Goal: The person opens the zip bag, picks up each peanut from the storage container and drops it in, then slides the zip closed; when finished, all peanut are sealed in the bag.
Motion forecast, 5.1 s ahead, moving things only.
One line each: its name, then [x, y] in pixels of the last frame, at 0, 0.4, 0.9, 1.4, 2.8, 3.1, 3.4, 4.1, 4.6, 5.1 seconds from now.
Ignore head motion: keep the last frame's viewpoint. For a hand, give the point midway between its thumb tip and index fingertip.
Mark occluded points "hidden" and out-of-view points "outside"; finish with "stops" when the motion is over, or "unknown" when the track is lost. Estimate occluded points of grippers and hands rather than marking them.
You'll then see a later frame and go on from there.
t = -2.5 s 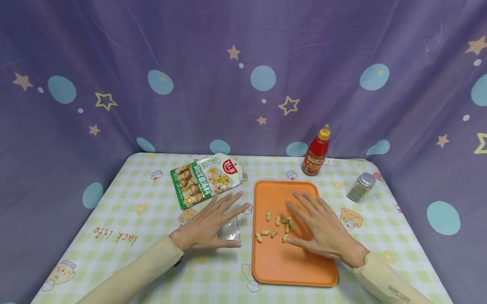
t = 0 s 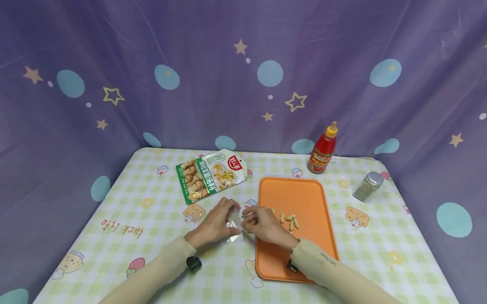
clear plastic zip bag: [231, 226] [231, 227] [232, 226] [235, 223] [234, 225] [233, 224] [233, 223] [234, 220] stops
left hand: [235, 220] [234, 215] [233, 209] [232, 207] [235, 216] [232, 217] [229, 217] [237, 211] [242, 214] [241, 214]

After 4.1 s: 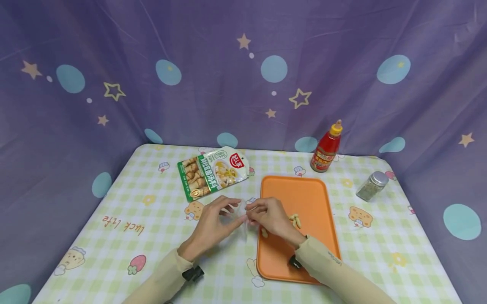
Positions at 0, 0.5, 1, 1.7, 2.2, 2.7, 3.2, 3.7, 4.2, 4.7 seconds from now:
right hand: [240, 212] [239, 211] [240, 210] [236, 212] [235, 218] [238, 213] [241, 209] [265, 201] [287, 203] [293, 215]

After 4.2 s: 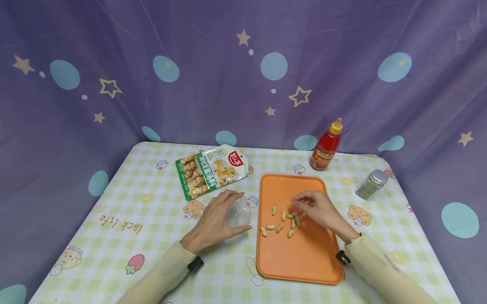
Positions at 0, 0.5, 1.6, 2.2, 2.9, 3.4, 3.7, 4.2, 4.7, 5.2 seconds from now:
peanut in shell: [298, 220] [298, 220] [298, 220] [295, 212] [276, 206] [259, 204] [251, 206] [248, 209] hidden hidden
right hand: [287, 202] [292, 214] [294, 222] [290, 212] [270, 208] [253, 206] [246, 208] [243, 211] [250, 209] [270, 205]

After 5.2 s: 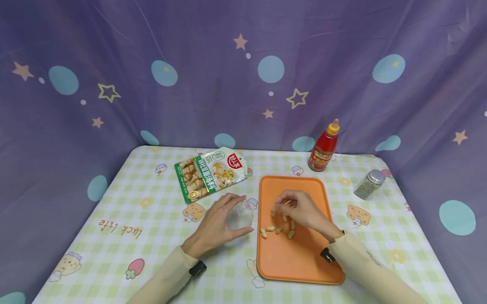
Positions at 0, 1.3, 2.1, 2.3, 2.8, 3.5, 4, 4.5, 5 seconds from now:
peanut in shell: hidden [288, 211] [269, 205] [259, 208] [248, 213] hidden hidden hidden hidden
right hand: [269, 207] [283, 212] [264, 208] [254, 209] [242, 214] [264, 208] [285, 215] [285, 222] [285, 220]

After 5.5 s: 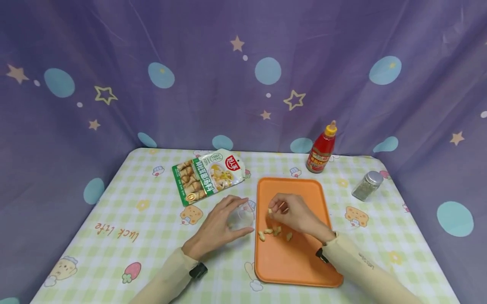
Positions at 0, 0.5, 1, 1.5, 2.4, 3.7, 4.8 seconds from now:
peanut in shell: [270, 210] [249, 212] hidden hidden hidden hidden hidden
peanut in shell: hidden hidden hidden hidden [283, 218] [271, 211] hidden
right hand: [265, 212] [244, 214] [248, 213] [264, 208] [277, 216] [265, 213] [254, 208]

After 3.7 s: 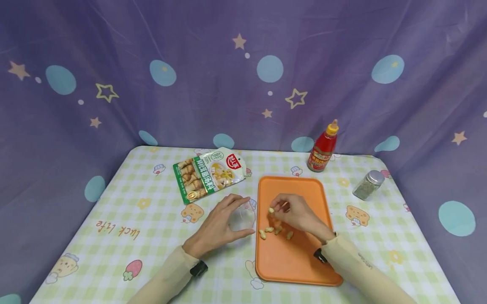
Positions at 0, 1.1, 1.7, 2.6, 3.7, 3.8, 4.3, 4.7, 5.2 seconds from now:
peanut in shell: [272, 213] [272, 213] [272, 213] [270, 210] [254, 211] [253, 212] hidden hidden hidden
right hand: [266, 211] [255, 207] [270, 205] [263, 213] [249, 213] [248, 214] [250, 212] [262, 212] [283, 221]

